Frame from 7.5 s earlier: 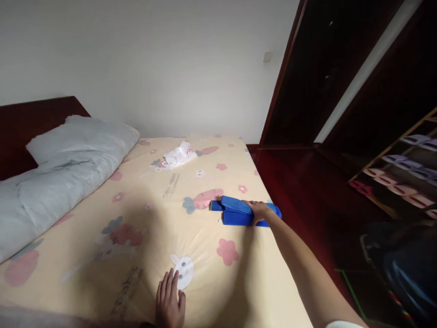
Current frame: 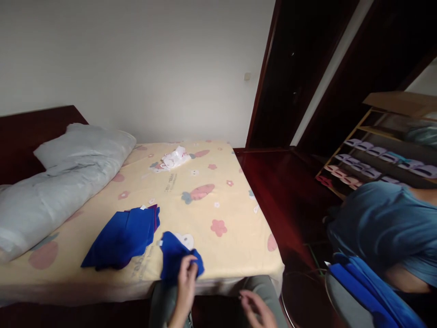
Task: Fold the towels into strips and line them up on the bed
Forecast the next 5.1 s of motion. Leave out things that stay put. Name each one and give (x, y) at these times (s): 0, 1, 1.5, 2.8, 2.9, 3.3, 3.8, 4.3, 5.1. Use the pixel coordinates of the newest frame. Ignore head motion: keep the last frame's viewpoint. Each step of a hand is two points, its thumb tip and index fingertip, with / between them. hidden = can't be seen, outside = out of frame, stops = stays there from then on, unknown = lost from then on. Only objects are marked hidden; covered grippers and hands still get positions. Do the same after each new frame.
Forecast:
blue towel with white tag: (178, 257) (218, 276) (227, 307) (212, 231) (211, 230) (212, 230) (211, 230) (210, 239) (209, 238)
left hand: (195, 260)/(195, 259) (208, 266)/(212, 258) (205, 293)/(205, 294) (166, 205)/(167, 206) (165, 204)/(165, 203) (164, 240)/(159, 238) (146, 250)/(145, 250) (147, 257)/(148, 258) (151, 255)/(149, 254)
right hand: (238, 301)/(239, 291) (230, 262)/(224, 269) (244, 271)/(241, 271) (247, 203)/(245, 203) (245, 200)/(244, 200) (267, 232)/(272, 232) (278, 246)/(279, 251) (268, 229)/(268, 230) (266, 239)/(272, 239)

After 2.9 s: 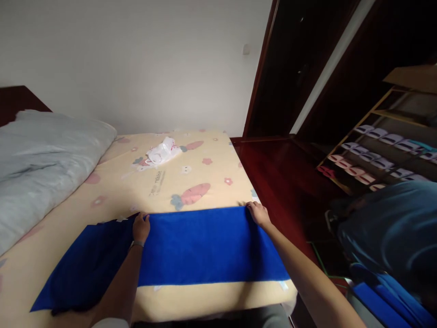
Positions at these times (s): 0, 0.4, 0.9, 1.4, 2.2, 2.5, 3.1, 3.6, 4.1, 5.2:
blue towel with white tag: (207, 246) (208, 246) (206, 248) (206, 258) (205, 257) (206, 256) (204, 257) (204, 257) (204, 258) (210, 256)
left hand: (148, 215)/(149, 214) (147, 264)/(141, 259) (121, 282)/(122, 278) (124, 290)/(127, 289) (129, 287)/(127, 284) (131, 286)/(128, 280) (134, 282)/(131, 284) (131, 290)/(129, 283) (239, 304)/(241, 292) (317, 309)/(317, 307)
right hand: (248, 206)/(246, 205) (276, 246)/(281, 244) (292, 268)/(292, 271) (277, 244)/(277, 242) (276, 257)/(281, 254) (286, 276)/(289, 273) (287, 274)/(289, 271) (291, 272)/(289, 274) (285, 259)/(282, 254) (270, 212)/(264, 209)

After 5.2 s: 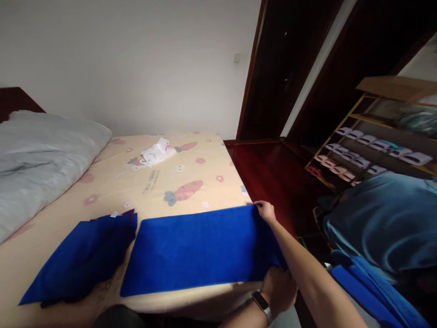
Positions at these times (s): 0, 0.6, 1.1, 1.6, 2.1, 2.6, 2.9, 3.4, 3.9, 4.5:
blue towel with white tag: (201, 248) (198, 250) (182, 252) (171, 257) (170, 256) (161, 257) (174, 275) (202, 247) (203, 237) (201, 241)
left hand: (296, 287)/(297, 286) (266, 279)/(259, 253) (158, 276)/(162, 279) (127, 289)/(124, 289) (127, 285)/(128, 289) (101, 299)/(103, 290) (69, 304)/(73, 297) (170, 201)/(170, 201) (174, 266)/(172, 260) unknown
right hand: (257, 205)/(253, 203) (249, 207)/(246, 207) (179, 209)/(176, 209) (147, 222)/(146, 222) (145, 224)/(143, 223) (173, 210)/(178, 207) (244, 242)/(251, 239) (226, 200)/(231, 203) (238, 253)/(240, 249) (239, 267)/(242, 276)

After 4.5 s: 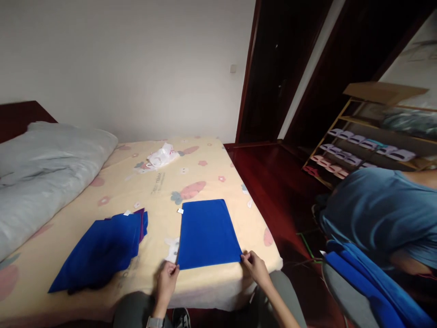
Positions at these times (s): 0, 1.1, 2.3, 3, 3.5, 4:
right hand: (243, 254)/(246, 261) (210, 247)/(207, 234) (207, 211)/(210, 203) (214, 208)/(217, 200) (217, 215)/(219, 207) (216, 209)/(218, 200)

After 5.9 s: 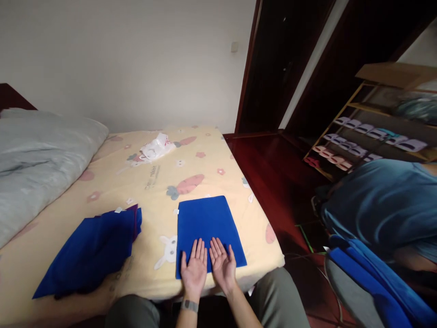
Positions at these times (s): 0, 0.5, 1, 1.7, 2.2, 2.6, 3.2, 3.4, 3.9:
left hand: (184, 252)/(198, 239) (170, 263)/(173, 256) (177, 280)/(184, 268) (178, 274)/(181, 270) (177, 265)/(177, 261) (177, 256)/(178, 255) (178, 251)/(179, 246) (180, 251)/(181, 245) (180, 254)/(176, 245)
right hand: (229, 244)/(217, 239) (260, 249)/(254, 241) (247, 269)/(238, 256) (243, 262)/(237, 257) (242, 254)/(238, 251) (240, 241)/(236, 240) (239, 239)/(237, 240) (238, 237)/(237, 239) (235, 241)/(236, 239)

